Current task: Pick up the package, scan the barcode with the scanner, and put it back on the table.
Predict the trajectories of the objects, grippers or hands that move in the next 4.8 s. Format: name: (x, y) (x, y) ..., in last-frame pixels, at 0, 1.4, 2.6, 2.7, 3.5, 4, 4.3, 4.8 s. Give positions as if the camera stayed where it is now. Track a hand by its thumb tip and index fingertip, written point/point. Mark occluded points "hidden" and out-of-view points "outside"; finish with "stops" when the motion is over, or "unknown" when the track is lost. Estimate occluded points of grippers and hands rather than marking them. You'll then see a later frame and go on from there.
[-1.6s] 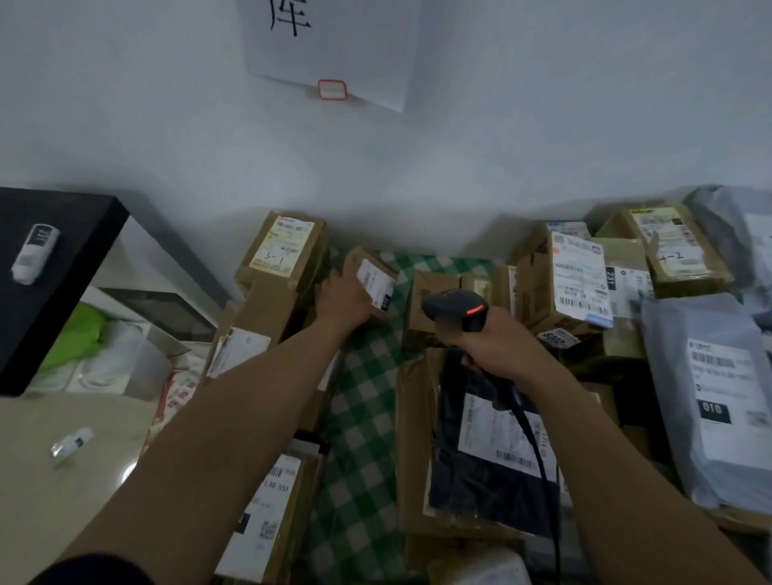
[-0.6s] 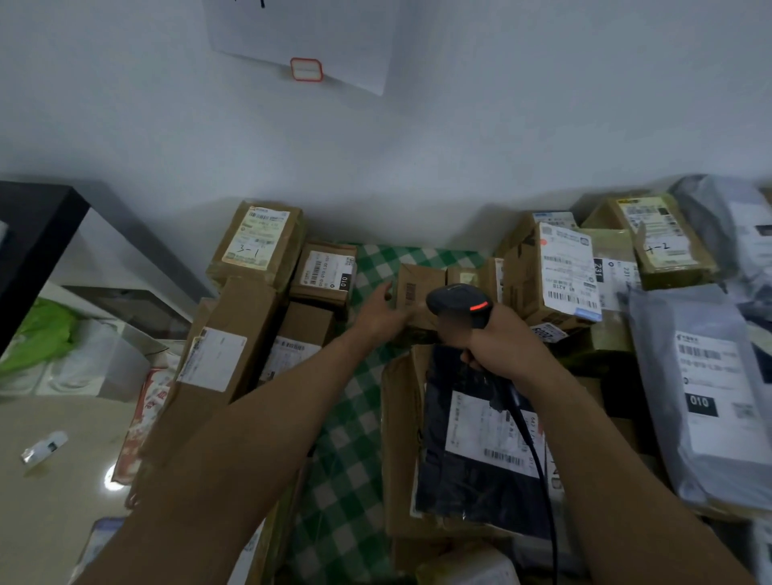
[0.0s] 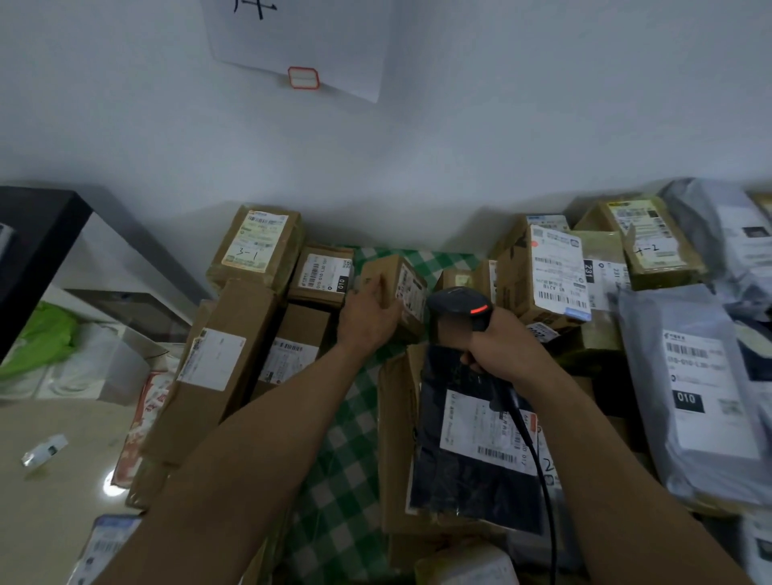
black barcode scanner: (462, 311) outside (448, 360) (448, 353) (446, 351) (488, 370) (524, 411) (557, 494)
small cardboard box with printed side: (394, 294) (302, 556) (308, 271) (329, 265) (321, 251) (299, 288) stops
black plastic mailer: (478, 440) (478, 440) (478, 440) (478, 440) (478, 440) (478, 440) (481, 434) (441, 428)
left hand: (406, 296)/(382, 272) (322, 414)/(313, 317) (329, 287)/(280, 236) (349, 284)/(302, 244) (348, 283)/(336, 248) (417, 354)/(397, 331) (448, 458)/(423, 432) (382, 484)/(381, 457)
right hand: (445, 322)/(445, 316) outside/(414, 540) (421, 377)/(422, 364) (420, 369)/(423, 366) (421, 361)/(426, 361) (460, 376)/(462, 362) (492, 417)/(492, 396) (508, 503)/(524, 467)

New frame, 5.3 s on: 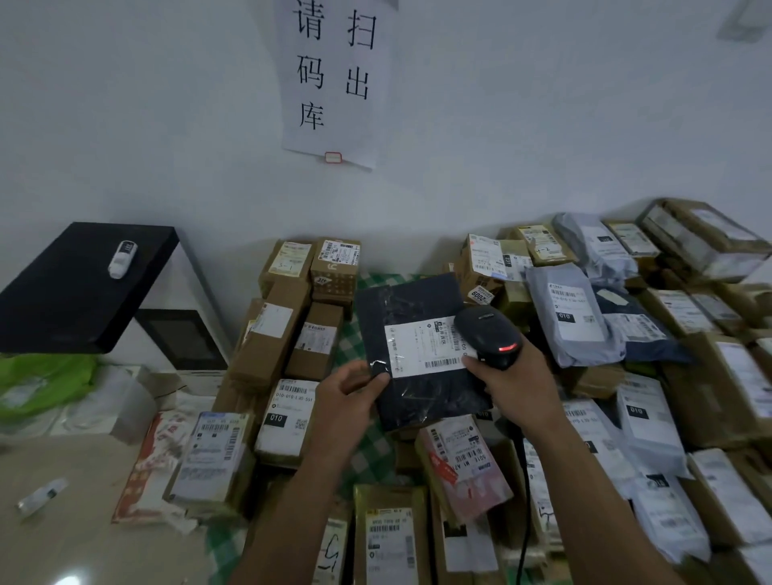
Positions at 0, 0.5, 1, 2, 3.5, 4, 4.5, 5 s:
black barcode scanner: (490, 339) (439, 373) (436, 376) (412, 301) (474, 352) (486, 345) (485, 346) (443, 348)
black plastic mailer: (422, 350) (361, 323) (359, 327) (313, 241) (322, 251) stops
cardboard box with green stripe: hidden (429, 338) (429, 338) (429, 338) (432, 337) (437, 318) (411, 310) (392, 310)
left hand: (385, 377)/(377, 366) (340, 358)/(332, 349) (337, 362)/(329, 355) (299, 258)/(293, 254) (422, 376)/(414, 356) (420, 375)/(406, 329) (405, 347)/(377, 301) (387, 338)/(364, 299)
right hand: (461, 358)/(480, 329) (421, 389)/(420, 368) (416, 393)/(416, 373) (394, 312)/(398, 299) (451, 357)/(458, 346) (461, 350)/(468, 331) (462, 356)/(465, 334) (424, 365)/(425, 352)

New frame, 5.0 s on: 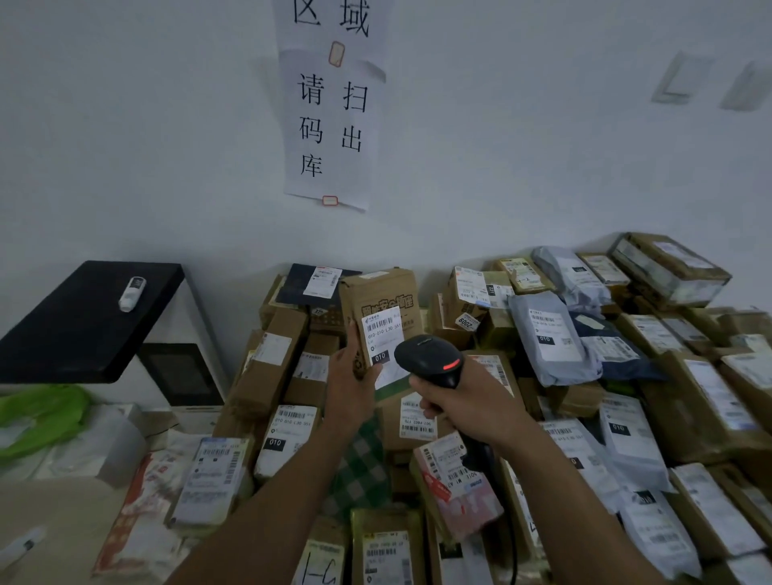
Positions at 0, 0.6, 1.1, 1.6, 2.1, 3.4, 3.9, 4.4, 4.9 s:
black barcode scanner: (431, 363) (433, 361) (416, 356) (415, 353) (420, 353) (411, 359) (428, 359) (471, 420) (455, 437)
cardboard box with green stripe: (385, 330) (369, 329) (327, 333) (338, 354) (350, 351) (316, 344) (316, 354) stops
pink box: (456, 485) (456, 485) (456, 485) (456, 485) (456, 485) (456, 485) (456, 485) (450, 482) (439, 491)
left hand: (381, 359)/(360, 325) (366, 355)/(353, 320) (321, 344)/(313, 333) (324, 367)/(319, 368) (347, 370)/(333, 347) (336, 367)/(333, 349) (367, 372)/(357, 348) (431, 460)/(415, 427) (430, 503)/(416, 451)
right hand: (414, 378)/(415, 368) (413, 372)/(416, 358) (401, 364)/(402, 354) (402, 361)/(403, 350) (406, 363)/(407, 355) (399, 369)/(400, 361) (413, 367)/(414, 361) (450, 430)/(456, 418) (433, 450)/(438, 436)

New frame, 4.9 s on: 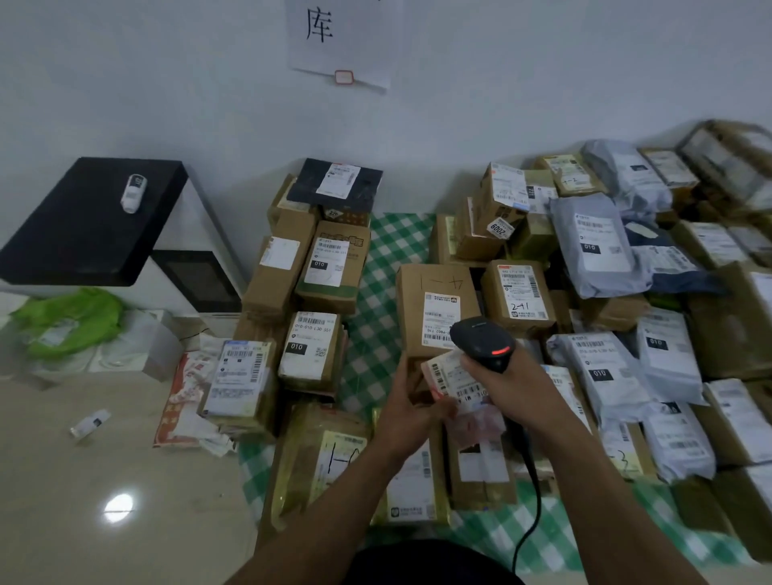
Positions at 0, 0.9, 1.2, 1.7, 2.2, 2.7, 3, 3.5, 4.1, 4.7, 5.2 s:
black barcode scanner: (484, 346) (460, 351) (459, 349) (456, 350) (423, 355) (446, 365) (457, 394) (464, 408) (484, 378) (527, 351) (514, 366)
pink box: (462, 396) (392, 316) (387, 315) (384, 317) (313, 316) (305, 321) stops
yellow-taped box: (410, 476) (410, 476) (410, 476) (410, 476) (410, 476) (410, 476) (410, 476) (408, 458) (421, 413) (440, 351) (419, 311)
left hand: (452, 406)/(440, 358) (408, 352)/(351, 291) (399, 350)/(343, 288) (397, 349)/(342, 288) (306, 322)/(302, 302) (372, 371)/(373, 348) (396, 504)/(401, 402) (398, 504)/(395, 406) (420, 439)/(384, 377) (450, 373)/(386, 300) (439, 338)/(378, 265)
right hand: (460, 358)/(465, 344) (437, 363)/(439, 352) (436, 362)/(439, 352) (434, 363)/(436, 350) (400, 371)/(401, 351) (424, 376)/(426, 360) (436, 408)/(437, 401) (441, 418)/(448, 402) (460, 383)/(466, 365) (500, 356)/(501, 356) (485, 370)/(488, 365)

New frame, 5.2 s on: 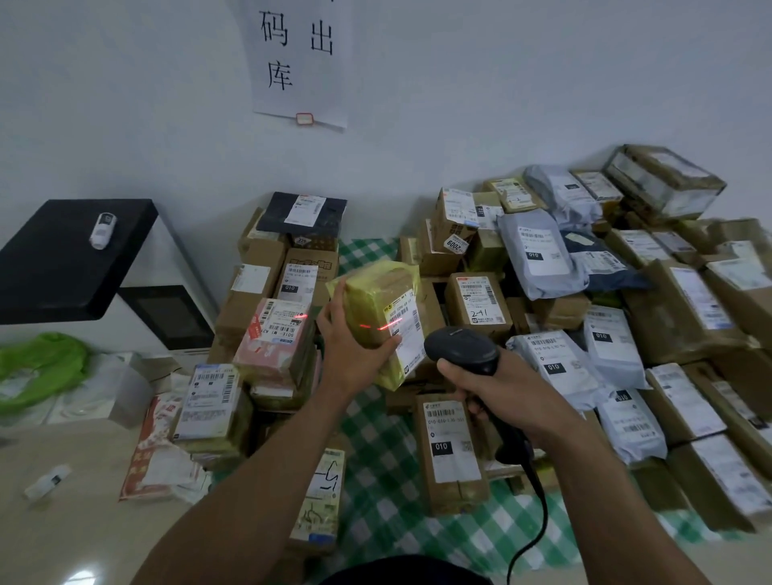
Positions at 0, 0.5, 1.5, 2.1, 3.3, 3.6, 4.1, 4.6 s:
black barcode scanner: (463, 355) (456, 350) (356, 230) (341, 252) (439, 306) (439, 306) (456, 298) (445, 296)
yellow-taped box: (384, 321) (380, 322) (318, 235) (305, 252) (293, 261) stops
cardboard box marked 4-1: (431, 308) (431, 308) (431, 308) (431, 308) (403, 314) (398, 308) (394, 279) (372, 225)
left hand: (401, 341)/(340, 277) (398, 342)/(343, 275) (306, 219)/(303, 219) (305, 250)/(288, 221) (402, 337)/(362, 325) (395, 342)/(365, 310) (394, 326)/(349, 285) (378, 278)/(329, 235)
right hand: (438, 359)/(443, 357) (431, 359)/(435, 352) (333, 229)/(341, 227) (321, 252)/(329, 252) (417, 305)/(423, 310) (416, 305)/(424, 311) (431, 301)/(442, 290) (424, 301)/(424, 295)

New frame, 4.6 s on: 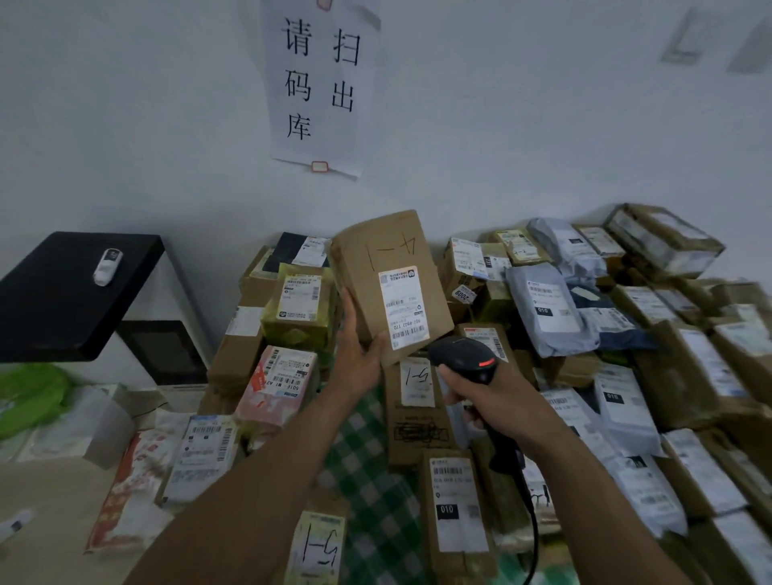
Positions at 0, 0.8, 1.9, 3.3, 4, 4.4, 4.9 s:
black barcode scanner: (464, 362) (453, 366) (440, 295) (439, 301) (480, 296) (499, 291) (503, 274)
cardboard box marked 4-1: (392, 286) (374, 290) (379, 283) (371, 301) stops
left hand: (391, 334)/(343, 288) (376, 332)/(326, 284) (392, 309)/(363, 269) (396, 332)/(383, 313) (445, 277)/(437, 268) (470, 286)/(437, 247) (469, 297)/(464, 259)
right hand: (442, 366)/(442, 358) (427, 371)/(431, 374) (423, 297)/(426, 295) (424, 302)/(425, 302) (465, 297)/(464, 297) (484, 289)/(482, 292) (486, 266)/(487, 270)

